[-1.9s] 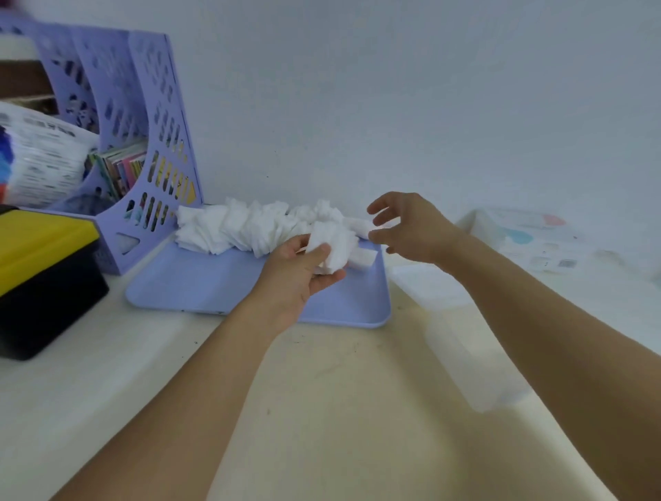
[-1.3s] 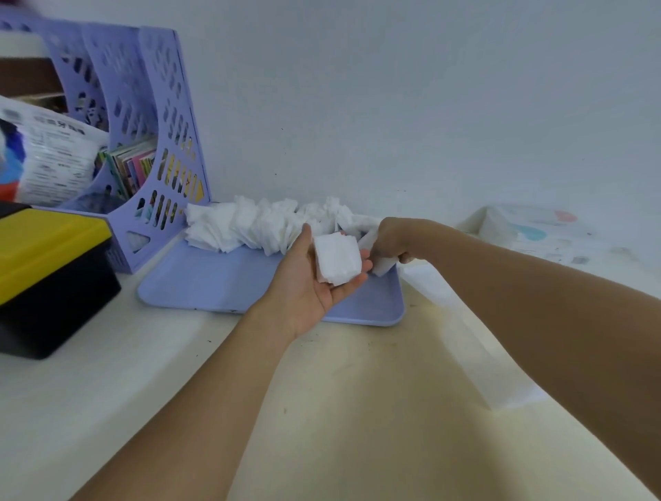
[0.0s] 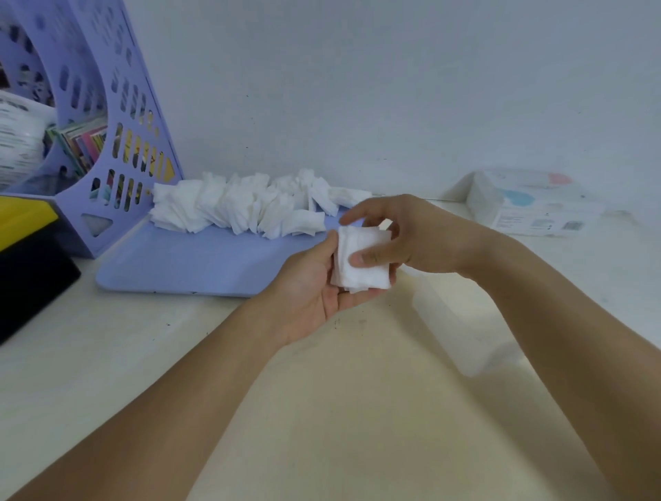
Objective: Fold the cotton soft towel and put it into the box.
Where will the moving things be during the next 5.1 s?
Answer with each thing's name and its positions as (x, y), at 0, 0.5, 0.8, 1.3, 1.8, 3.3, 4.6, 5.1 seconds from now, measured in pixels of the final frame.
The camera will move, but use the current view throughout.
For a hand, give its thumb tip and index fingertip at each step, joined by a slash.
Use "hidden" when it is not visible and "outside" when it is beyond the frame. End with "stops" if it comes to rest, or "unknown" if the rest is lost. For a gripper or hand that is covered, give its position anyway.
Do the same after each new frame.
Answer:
stack of white cotton towel squares: (362, 258) (377, 264) (382, 257) (380, 253) (394, 240) (383, 257) (396, 256) (394, 265)
left hand: (341, 227)/(376, 234) (364, 265)/(396, 257) (368, 248)/(400, 250) (362, 231)/(399, 243) (363, 266)/(393, 254) (366, 245)/(393, 241) (360, 249)/(388, 249) (376, 248)/(400, 251)
right hand: (351, 261)/(343, 231) (387, 262)/(364, 233) (391, 244)/(378, 227) (407, 237)/(399, 229) (432, 214)/(428, 205) (392, 256)/(388, 226) (422, 253)/(416, 227) (409, 257)/(403, 239)

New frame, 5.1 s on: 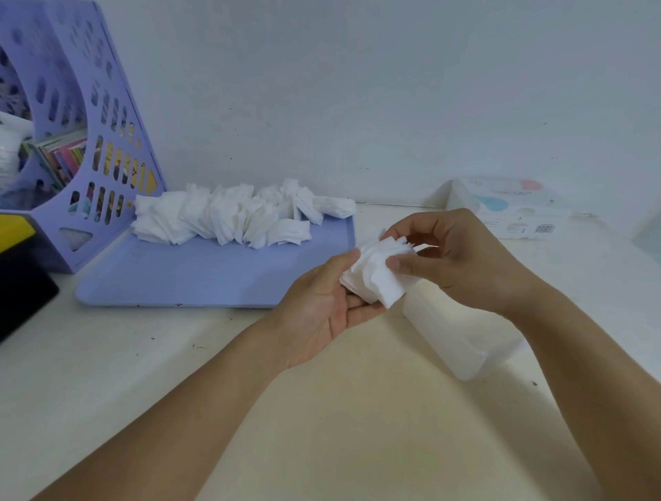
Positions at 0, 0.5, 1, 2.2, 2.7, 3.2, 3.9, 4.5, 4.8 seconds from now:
stack of white cotton towel squares: (378, 271) (370, 269) (378, 275) (381, 281) (380, 279) (387, 268) (383, 270) (386, 281) (384, 284)
left hand: (360, 254)/(384, 257) (349, 260)/(372, 257) (358, 260)/(379, 257) (356, 262)/(380, 264) (360, 264)/(384, 265) (354, 259)/(375, 247) (356, 253)/(376, 241) (358, 262)/(382, 265) (353, 265)/(377, 269)
right hand: (393, 262)/(386, 245) (388, 268)/(389, 251) (390, 269)/(385, 251) (388, 277)/(384, 268) (381, 273)/(375, 266) (395, 260)/(388, 256) (389, 263)/(384, 256) (382, 275)/(387, 259) (380, 275)/(388, 261)

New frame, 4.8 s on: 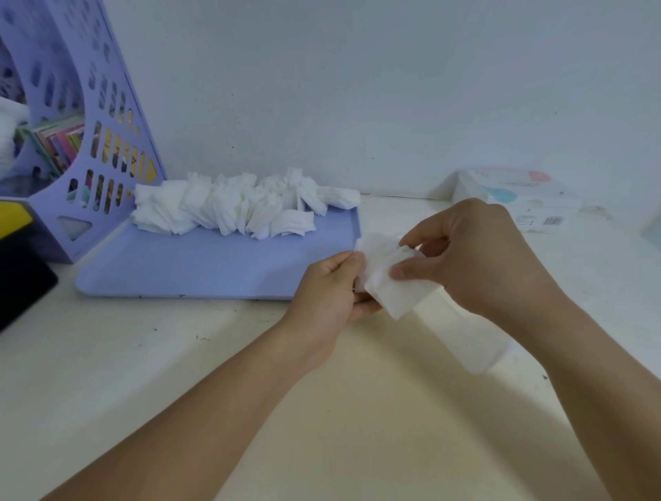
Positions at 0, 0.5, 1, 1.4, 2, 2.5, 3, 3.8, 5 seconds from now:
stack of white cotton towel squares: (393, 275) (393, 270) (388, 278) (389, 271) (498, 216) (513, 279) (517, 284) hidden (519, 265)
bunch of white cotton towel squares: (292, 223) (292, 223) (292, 223) (292, 223) (292, 223) (292, 223) (292, 223) (291, 219) (256, 207)
clear plastic box: (469, 330) (469, 330) (469, 330) (469, 330) (469, 330) (517, 313) (517, 312) hidden (491, 302)
left hand: (361, 256)/(385, 260) (377, 256)/(396, 257) (363, 256)/(386, 257) (366, 248)/(398, 257) (476, 199)/(473, 192) (467, 299)/(473, 261) (449, 288)/(464, 257) (266, 226)/(265, 216) (244, 201)/(229, 207)
right hand: (389, 266)/(398, 251) (390, 268)/(393, 236) (388, 271)/(397, 259) (384, 248)/(377, 239) (489, 205)/(470, 188) (501, 276)/(529, 251) (489, 281)/(509, 213) (308, 239)/(318, 219) (291, 208)/(303, 207)

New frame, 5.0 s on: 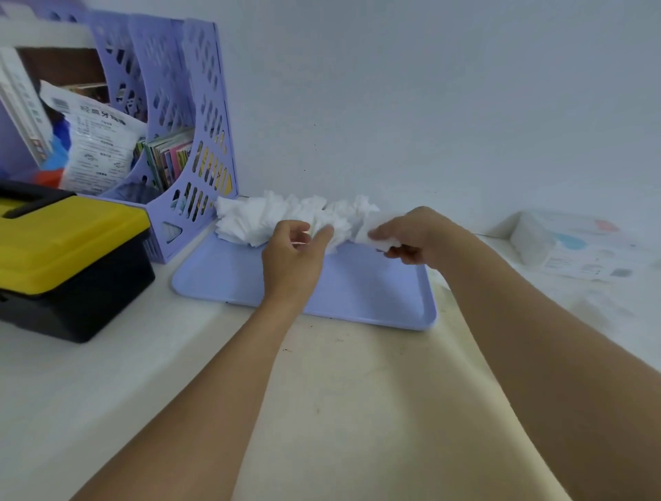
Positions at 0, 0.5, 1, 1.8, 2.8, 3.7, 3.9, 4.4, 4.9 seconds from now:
bunch of white cotton towel squares: (328, 229) (261, 224) (280, 239) (443, 308) (423, 319) (451, 311) (452, 305) (452, 307) (439, 302)
left hand: (330, 226)/(312, 229) (280, 225)/(275, 217) (276, 228)/(276, 227) (424, 273)/(444, 277) (428, 289)/(459, 301) (467, 291)/(471, 303) (451, 282)/(467, 291) (453, 276)/(456, 274) (455, 277)/(461, 272)
right hand: (366, 235)/(376, 234) (337, 216)/(356, 236) (321, 234)/(331, 234) (480, 318)/(463, 297) (452, 316)/(434, 297) (472, 319)/(463, 291) (479, 315)/(475, 273) (490, 309)/(485, 278) (459, 296)/(466, 257)

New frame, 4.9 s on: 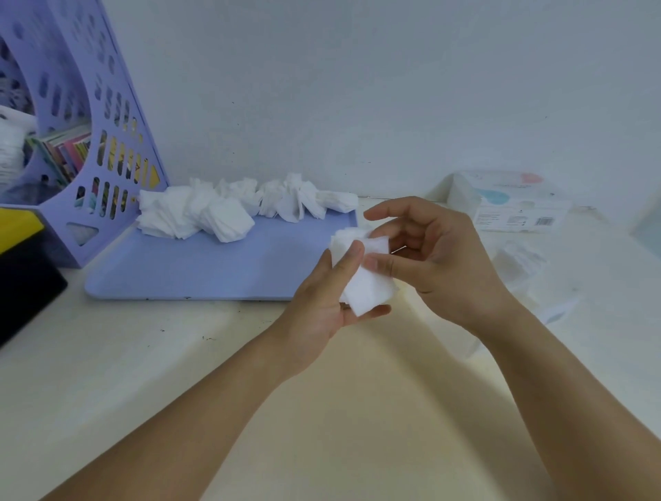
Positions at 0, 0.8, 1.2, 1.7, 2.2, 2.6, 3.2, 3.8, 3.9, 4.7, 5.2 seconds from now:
bunch of white cotton towel squares: (362, 271) (352, 270) (354, 265) (343, 244) (342, 243) (348, 254) (346, 260) (352, 263) (351, 260) (347, 259) (347, 255)
left hand: (357, 242)/(375, 238) (333, 248)/(366, 246) (326, 235)/(364, 245) (365, 261)/(334, 220) (359, 265)/(332, 220) (354, 283)/(355, 222) (322, 232)/(347, 230) (324, 235)/(365, 239) (348, 232)/(364, 230) (318, 241)/(352, 238) (331, 244)/(358, 233)
right hand: (366, 260)/(369, 220) (362, 251)/(370, 260) (364, 245)/(372, 258) (346, 268)/(350, 202) (339, 269)/(358, 230) (349, 270)/(361, 252) (354, 260)/(370, 259) (353, 259)/(366, 244) (352, 259)/(368, 222) (345, 270)/(367, 235) (351, 272)/(368, 225)

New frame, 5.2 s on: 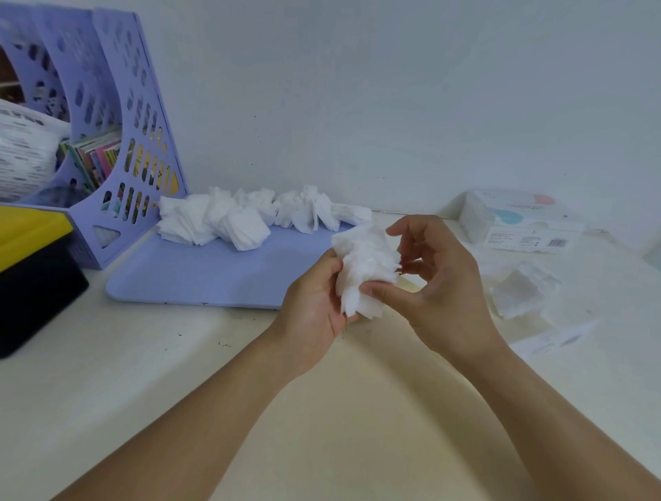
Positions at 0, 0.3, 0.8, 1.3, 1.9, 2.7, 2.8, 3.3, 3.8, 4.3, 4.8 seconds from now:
bunch of white cotton towel squares: (366, 269) (362, 274) (355, 274) (361, 274) (364, 278) (367, 275) (366, 275) (364, 289) (374, 280) (370, 267) (372, 278)
left hand: (350, 257)/(375, 248) (338, 259)/(368, 259) (339, 267)/(363, 263) (342, 263)/(367, 258) (345, 256)/(362, 250) (342, 263)/(366, 247) (341, 259)/(365, 251) (339, 257)/(359, 260) (346, 247)/(382, 261) (398, 277)/(398, 251) (393, 302)/(379, 283)
right hand: (369, 285)/(389, 240) (371, 281)/(376, 262) (361, 286)/(374, 265) (364, 289)/(380, 255) (363, 281)/(362, 265) (360, 291)/(374, 240) (360, 290)/(376, 241) (360, 299)/(374, 258) (373, 286)/(393, 228) (403, 232)/(401, 207) (340, 306)/(370, 218)

